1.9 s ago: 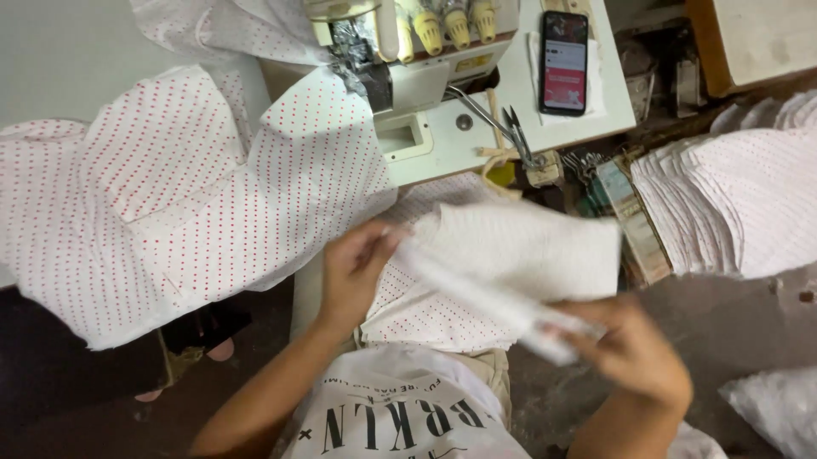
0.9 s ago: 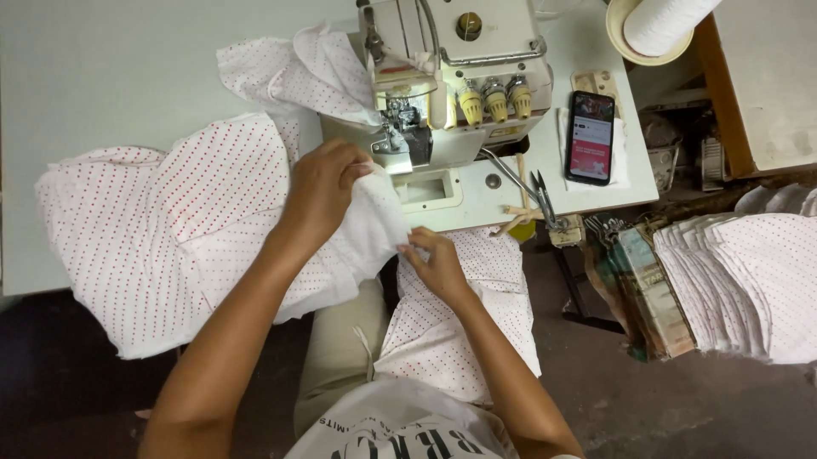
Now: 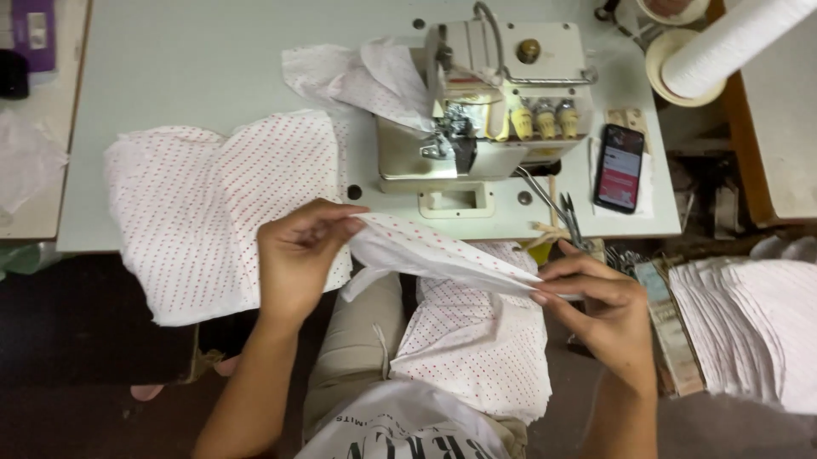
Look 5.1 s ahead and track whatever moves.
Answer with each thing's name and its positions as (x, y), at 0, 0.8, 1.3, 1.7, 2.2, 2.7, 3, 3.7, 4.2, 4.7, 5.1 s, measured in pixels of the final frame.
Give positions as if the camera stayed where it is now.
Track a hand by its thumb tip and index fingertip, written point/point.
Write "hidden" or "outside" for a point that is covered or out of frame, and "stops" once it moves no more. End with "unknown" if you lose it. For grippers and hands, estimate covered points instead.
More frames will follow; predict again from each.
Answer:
white red-dotted fabric panel: (434, 263) (389, 237) (373, 221) (402, 203) (341, 167) (352, 139) (368, 137) (361, 72) stops
white red-dotted fabric panel: (428, 242) (276, 231) (313, 223) hidden hidden hidden hidden hidden hidden hidden hidden
left hand: (359, 223)/(360, 211) (413, 134)/(410, 138) (453, 173)/(450, 150) (410, 129)/(410, 118) (396, 163)/(403, 128) (421, 109)/(407, 73) (389, 80)/(366, 52) (336, 165)/(319, 135) (331, 158)/(322, 162) (327, 161)/(315, 158) (315, 159)/(316, 155)
right hand: (537, 300)/(537, 288) (459, 245)/(466, 236) (466, 203)/(463, 204) (439, 212)/(442, 213) (436, 221)/(435, 224) (445, 173)/(444, 194) (450, 175)/(454, 203) unknown

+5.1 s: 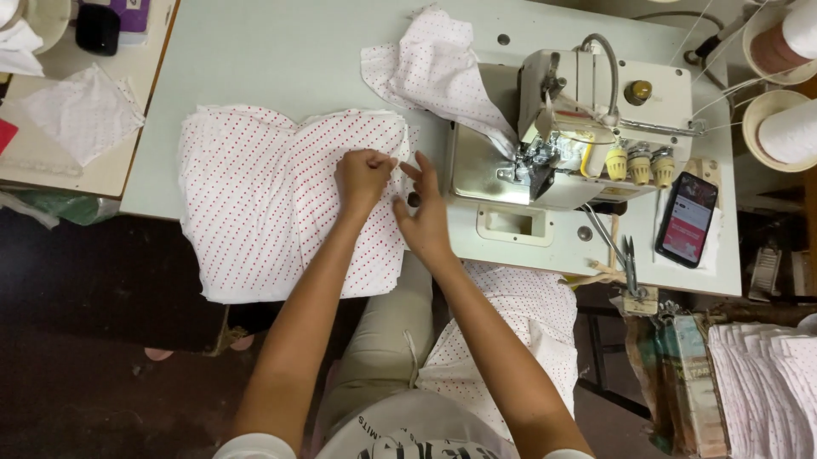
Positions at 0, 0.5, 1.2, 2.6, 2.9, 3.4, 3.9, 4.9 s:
white red-dotted fabric panel: (296, 201) (226, 216) (427, 253) (544, 253) (544, 253) (385, 220) (436, 237) (631, 302)
white red-dotted fabric panel: hidden hidden (519, 362) (597, 355) (533, 387) (443, 235) (537, 282) (588, 311)
left hand: (388, 162)/(390, 158) (169, 256)/(162, 270) (497, 194)/(505, 164) (491, 334)/(500, 328) (472, 285)/(478, 272) (513, 190)/(503, 166) (572, 253)/(550, 258) (478, 239)/(488, 234)
right hand: (396, 199)/(418, 151) (270, 305)/(261, 302) (501, 281)/(496, 279) (621, 415)/(614, 398) (554, 432)/(544, 441) (503, 262)/(508, 263) (529, 328)/(521, 318) (654, 356)/(662, 351)

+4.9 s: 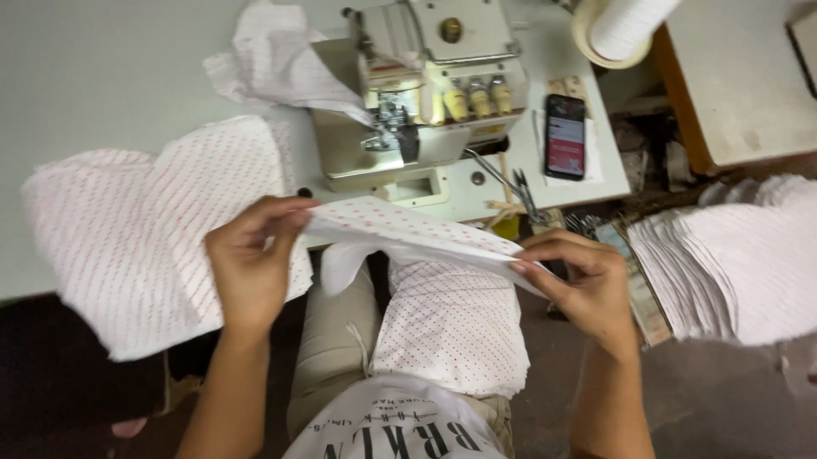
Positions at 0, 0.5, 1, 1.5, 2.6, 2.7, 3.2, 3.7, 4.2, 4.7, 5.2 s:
white red-dotted fabric panel: (408, 223) (385, 252) (298, 229) (252, 216) hidden hidden hidden hidden hidden hidden hidden
white red-dotted fabric panel: (402, 245) (403, 271) (321, 264) (334, 215) (339, 181) (319, 176) (293, 175) (284, 130) (294, 121) (280, 62) (280, 62)
left hand: (309, 210)/(312, 203) (322, 233)/(323, 219) (353, 137)/(357, 133) (384, 175)/(389, 159) (302, 209)/(275, 166) (253, 166)/(222, 96) (374, 150)/(360, 114) (337, 73)/(308, 44) (313, 189)/(304, 158) (234, 154)/(228, 143) (174, 201)/(160, 201)
right hand: (512, 267)/(516, 260) (533, 301)/(534, 288) (414, 251)/(424, 232) (380, 200)/(378, 204) (382, 191)/(385, 190) (384, 210)/(387, 212) (394, 212)/(392, 216) (391, 160)/(400, 190) (433, 214)/(434, 240) (394, 239)/(396, 264) (257, 234)/(259, 182)

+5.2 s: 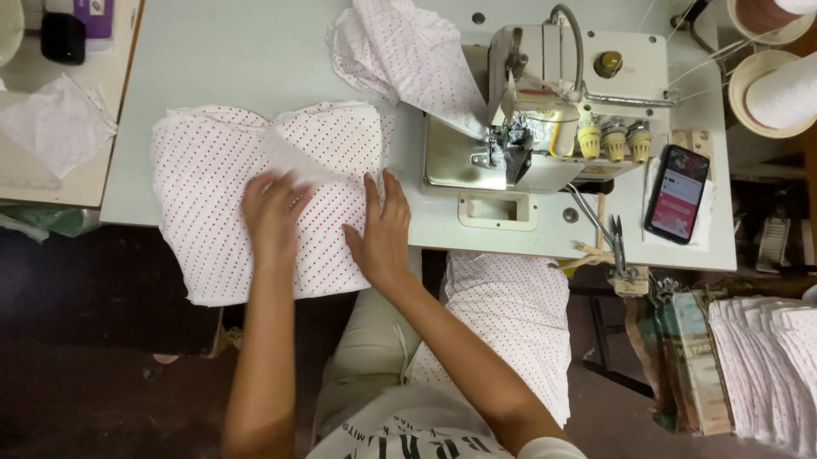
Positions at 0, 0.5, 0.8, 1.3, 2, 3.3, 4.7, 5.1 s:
white red-dotted fabric panel: (274, 198) (316, 233) (388, 256) (383, 232) (383, 232) (383, 232) (468, 270) (449, 278)
white red-dotted fabric panel: hidden hidden (505, 341) (505, 341) (506, 350) (621, 348) (506, 335) (504, 333)
left hand: (289, 176)/(276, 173) (441, 125)/(426, 109) (478, 175)/(479, 137) (459, 301)/(462, 297) (431, 367)/(428, 367) (512, 301)/(517, 292) (442, 236)/(434, 223) (381, 266)/(380, 251)
right hand: (351, 223)/(369, 176) (412, 280)/(410, 280) (484, 292)/(477, 293) (530, 306)/(524, 304) (536, 349)/(530, 340) (634, 404)/(631, 371) (546, 380)/(557, 361) (578, 350)/(585, 354)

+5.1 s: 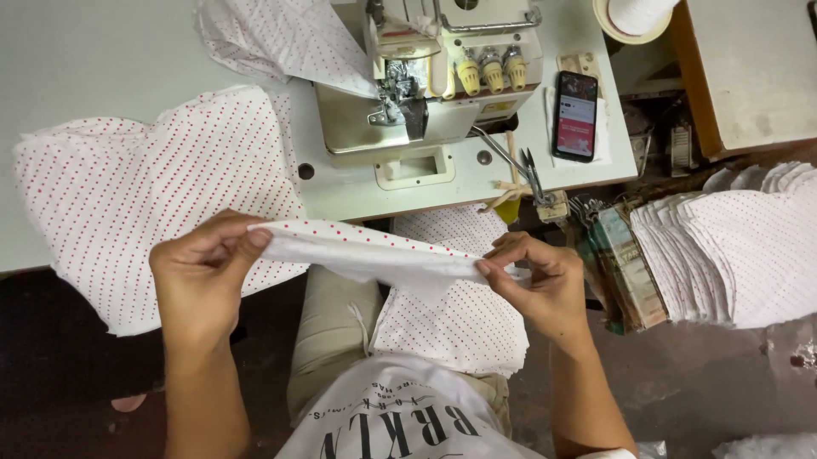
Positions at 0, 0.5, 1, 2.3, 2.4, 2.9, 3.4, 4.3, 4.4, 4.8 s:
white red-dotted fabric panel: (357, 236) (208, 230) (245, 213) hidden hidden hidden hidden hidden hidden hidden
white red-dotted fabric panel: (377, 261) (342, 210) (340, 192) (282, 130) (275, 116) (284, 107) (274, 22) (277, 35) stops
white red-dotted fabric panel: hidden hidden hidden hidden hidden hidden (164, 190) (160, 183) (135, 199) (246, 238)
left hand: (269, 235)/(262, 220) (363, 99)/(355, 104) (395, 138)/(393, 115) (368, 97)/(355, 57) (362, 83)/(348, 43) (312, 121)/(310, 128) (208, 41)/(197, 22) (169, 184)/(163, 171) (88, 208)/(90, 216) (351, 139)/(353, 133)
right hand: (480, 268)/(486, 270) (425, 224)/(435, 212) (417, 171)/(415, 171) (394, 161)/(391, 168) (394, 145)/(389, 159) (420, 193)/(415, 205) (404, 220)/(401, 232) (260, 216)/(240, 178) (207, 257)/(201, 256) (348, 233)/(346, 226)

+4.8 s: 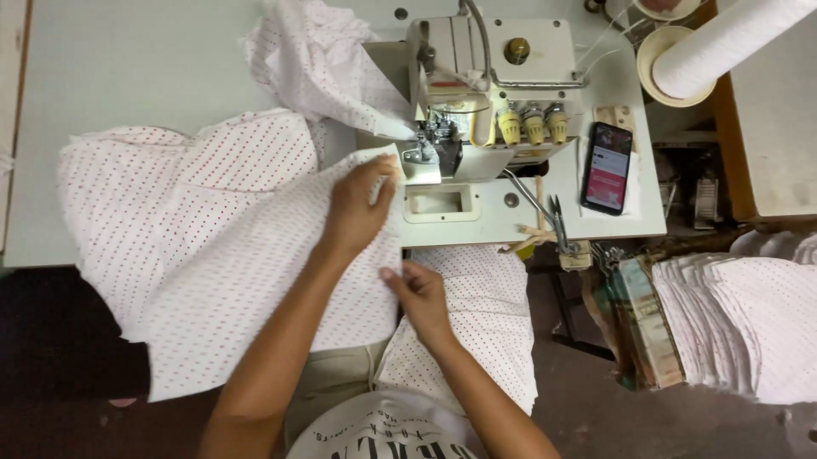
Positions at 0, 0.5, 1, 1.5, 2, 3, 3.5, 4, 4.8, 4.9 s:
white red-dotted fabric panel: (281, 274) (324, 242) (335, 240) (335, 240) (335, 240) (284, 249) (371, 270) (422, 278) (233, 249) (247, 253)
white red-dotted fabric panel: hidden (462, 336) (459, 331) (461, 341) (533, 334) (390, 251) (368, 345) (451, 332) (359, 269) (354, 233)
left hand: (391, 180)/(394, 174) (441, 181)/(425, 122) (385, 371)/(401, 367) (411, 342)/(417, 344) (406, 302)/(414, 293) (427, 185)/(421, 188) (332, 256)/(340, 258) (317, 256)/(316, 247) (400, 136)/(384, 142) (407, 148)/(401, 138)
right hand: (376, 271)/(375, 263) (431, 269)/(428, 264) (473, 293)/(468, 290) (463, 353)/(456, 343) (549, 398)/(533, 385) (422, 260)/(417, 259) (474, 366)/(469, 337) (535, 343)/(542, 340) (446, 254)/(453, 240) (438, 236)/(450, 220)

